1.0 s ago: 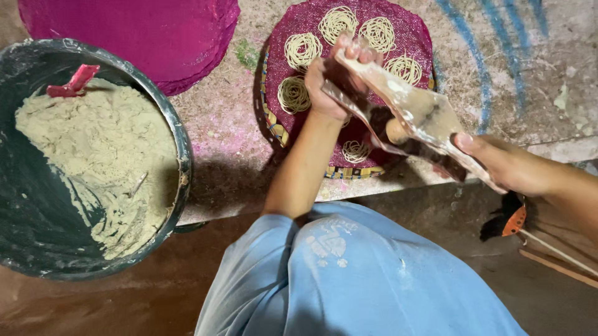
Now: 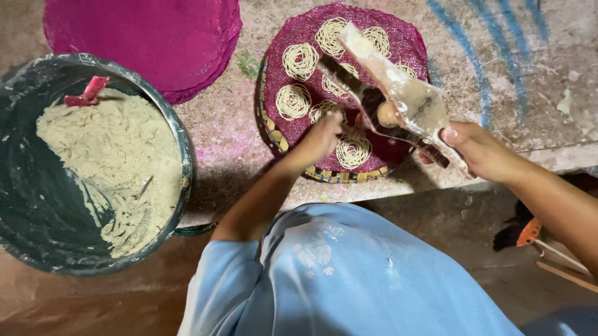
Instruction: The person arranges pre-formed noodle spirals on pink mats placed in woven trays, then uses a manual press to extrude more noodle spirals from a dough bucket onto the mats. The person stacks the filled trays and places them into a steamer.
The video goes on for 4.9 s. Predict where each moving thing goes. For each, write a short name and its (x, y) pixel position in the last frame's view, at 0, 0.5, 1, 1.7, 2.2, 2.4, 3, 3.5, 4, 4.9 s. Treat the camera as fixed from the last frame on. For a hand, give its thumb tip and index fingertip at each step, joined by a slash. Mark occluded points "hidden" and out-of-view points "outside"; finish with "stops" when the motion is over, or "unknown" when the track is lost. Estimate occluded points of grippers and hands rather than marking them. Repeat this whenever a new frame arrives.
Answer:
wooden noodle press: (400, 107) (405, 128) (404, 93) (413, 72) (422, 62) (431, 82) (427, 120) (433, 115) (440, 97) (539, 156)
round pink mesh mat: (142, 28) (142, 28) (142, 28) (142, 28) (142, 28) (142, 28) (142, 28) (142, 28) (142, 28) (144, 5)
left hand: (340, 113)/(352, 113) (320, 62)/(369, 26) (334, 23)/(346, 27) (341, 3)/outside (361, 79)/(360, 65) (367, 83)/(362, 48) (349, 52)/(365, 64) (355, 47)/(368, 62) (383, 79)/(402, 98) (208, 44)/(205, 43)
right hand: (448, 131)/(426, 137) (458, 140)/(427, 165) (448, 109)/(439, 143) (452, 92)/(445, 118) (460, 87)/(448, 105) (475, 108)/(453, 135) (464, 133)/(459, 157) (473, 126)/(466, 147) (483, 117)/(473, 137) (537, 201)/(502, 169)

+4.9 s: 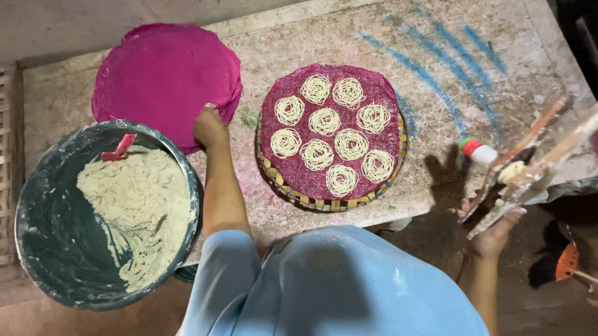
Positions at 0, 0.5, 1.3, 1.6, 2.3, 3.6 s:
wooden noodle press: (519, 173) (517, 160) (365, 159) (324, 142) (329, 142) (288, 120)
round pink mesh mat: (166, 84) (289, 82) (338, 125) stops
left hand: (216, 107)/(213, 106) (324, 113)/(313, 120) (281, 103)/(321, 90) (234, 108)/(257, 117) (245, 110)/(264, 122) (208, 98)/(229, 103)
right hand: (526, 215)/(490, 188) (524, 206)/(483, 183) (410, 169)/(397, 193) (358, 147)/(370, 166) (361, 146)/(370, 148) (318, 121)/(326, 121)

